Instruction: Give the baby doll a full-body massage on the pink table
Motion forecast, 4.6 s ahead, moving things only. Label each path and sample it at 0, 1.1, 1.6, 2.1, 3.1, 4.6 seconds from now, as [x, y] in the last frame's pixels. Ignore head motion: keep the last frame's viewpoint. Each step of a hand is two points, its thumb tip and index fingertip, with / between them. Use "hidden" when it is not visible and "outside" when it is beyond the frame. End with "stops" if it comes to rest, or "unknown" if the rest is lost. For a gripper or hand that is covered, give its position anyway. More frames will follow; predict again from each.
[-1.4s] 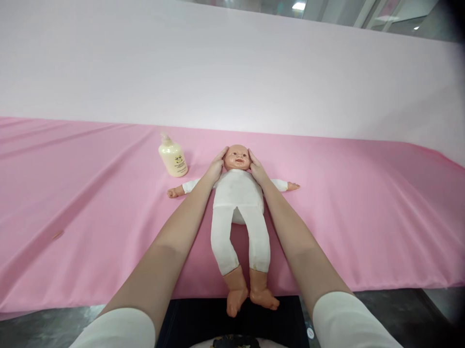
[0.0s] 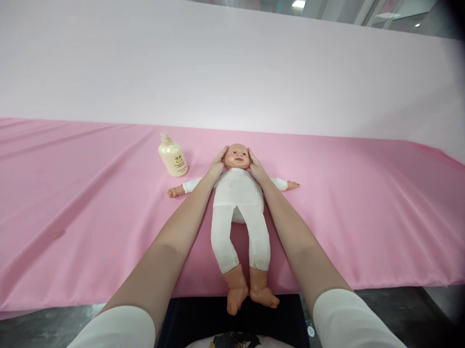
left hand: [232, 152]/[232, 147] [234, 169]/[228, 145] [240, 168]/[228, 144] [230, 168]/[228, 146] [239, 163]/[228, 144] [229, 165]/[229, 144]
right hand: [243, 155]/[245, 146] [239, 168]/[250, 149] [236, 167]/[249, 147] [244, 167]/[249, 148] [238, 163]/[249, 146] [244, 163]/[249, 149]

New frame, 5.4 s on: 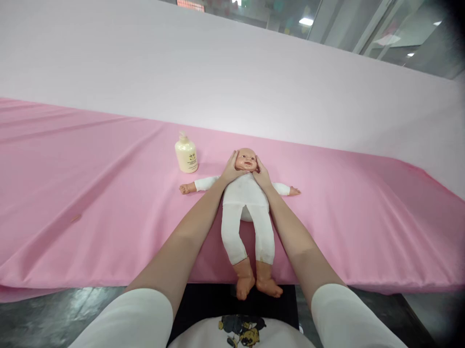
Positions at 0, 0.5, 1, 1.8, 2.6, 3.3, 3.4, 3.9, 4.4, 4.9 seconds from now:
left hand: [250, 173]/[237, 151] [247, 172]/[237, 153] [244, 166]/[241, 154] [245, 167]/[239, 152] [241, 164]/[243, 153] [198, 130]/[199, 130] [198, 129]/[200, 130] [276, 192]/[283, 172] [251, 175]/[259, 178] [246, 172]/[245, 178]
right hand: [248, 169]/[257, 156] [253, 169]/[256, 157] [254, 167]/[257, 158] [249, 169]/[257, 157] [250, 169]/[255, 155] [252, 170]/[259, 155] [252, 169]/[259, 155] [279, 151]/[260, 147] [233, 206]/[235, 184] [244, 194]/[251, 182]

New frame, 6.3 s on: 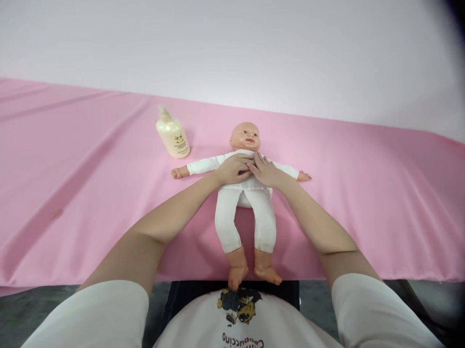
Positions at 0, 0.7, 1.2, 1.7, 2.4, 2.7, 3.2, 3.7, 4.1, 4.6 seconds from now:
left hand: [252, 173]/[256, 175] [249, 169]/[261, 166] [241, 160]/[240, 165] [262, 192]/[269, 196] [243, 160]/[249, 161] [245, 164]/[255, 160] [244, 162]/[253, 159] [238, 156]/[242, 162] [250, 178]/[257, 181] [241, 162]/[249, 162]
right hand: [248, 164]/[253, 154] [233, 186]/[232, 173] [234, 179]/[251, 165] [242, 165]/[231, 162] [244, 176]/[254, 163] [232, 188]/[242, 170] [245, 189]/[233, 181] [254, 162]/[250, 167] [248, 162]/[237, 159] [249, 166]/[240, 153]

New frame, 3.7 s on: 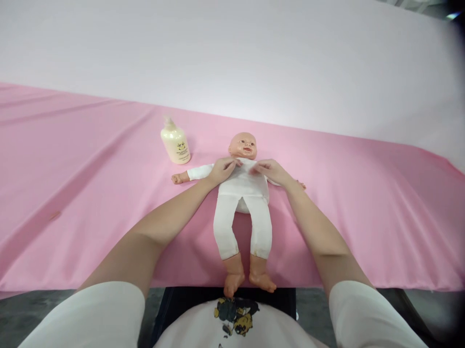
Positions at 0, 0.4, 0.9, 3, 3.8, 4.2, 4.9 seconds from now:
left hand: [238, 163]/[241, 169] [248, 184]/[255, 187] [240, 169]/[248, 169] [235, 180]/[227, 158] [232, 160]/[223, 143] [223, 154]/[210, 141] [223, 165]/[235, 154]
right hand: [253, 169]/[248, 174] [247, 169]/[236, 166] [248, 173]/[240, 160] [255, 176]/[274, 154] [272, 157]/[284, 147] [276, 159]/[293, 152] [266, 170]/[255, 160]

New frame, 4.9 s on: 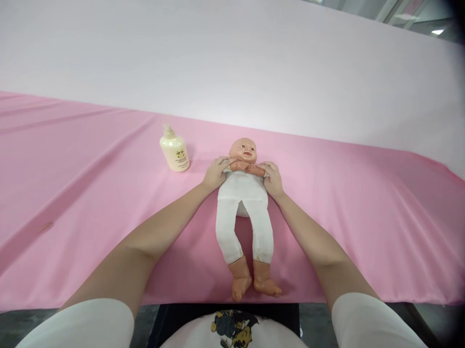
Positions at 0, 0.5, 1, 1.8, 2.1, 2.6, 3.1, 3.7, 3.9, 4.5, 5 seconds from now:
left hand: [223, 172]/[235, 161] [212, 154]/[201, 148] [219, 164]/[220, 149] [210, 151]/[196, 145] [222, 160]/[208, 141] [228, 164]/[226, 148] [202, 150]/[194, 140] [233, 169]/[233, 154] [223, 160]/[219, 146] stops
right hand: [266, 177]/[255, 167] [280, 168]/[295, 162] [272, 169]/[276, 154] [285, 163]/[295, 157] [273, 165]/[286, 151] [262, 170]/[273, 153] [289, 164]/[299, 158] [261, 172]/[265, 155] [271, 166]/[280, 151] [268, 168]/[272, 153] [270, 166]/[275, 154]

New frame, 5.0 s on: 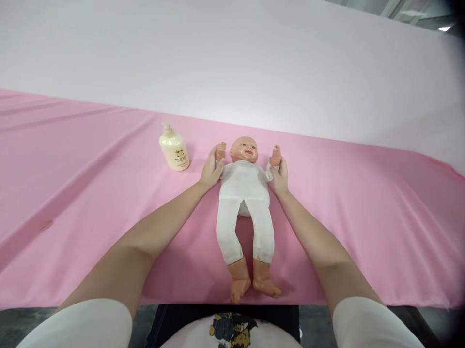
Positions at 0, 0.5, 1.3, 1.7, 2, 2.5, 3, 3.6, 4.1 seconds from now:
right hand: [271, 165]/[276, 153] [285, 163]/[291, 153] [276, 165]/[282, 153] [285, 166]/[287, 157] [265, 170]/[266, 156] [271, 167]/[276, 152] [282, 163]/[288, 152] [273, 166]/[278, 150] [286, 163]/[295, 155]

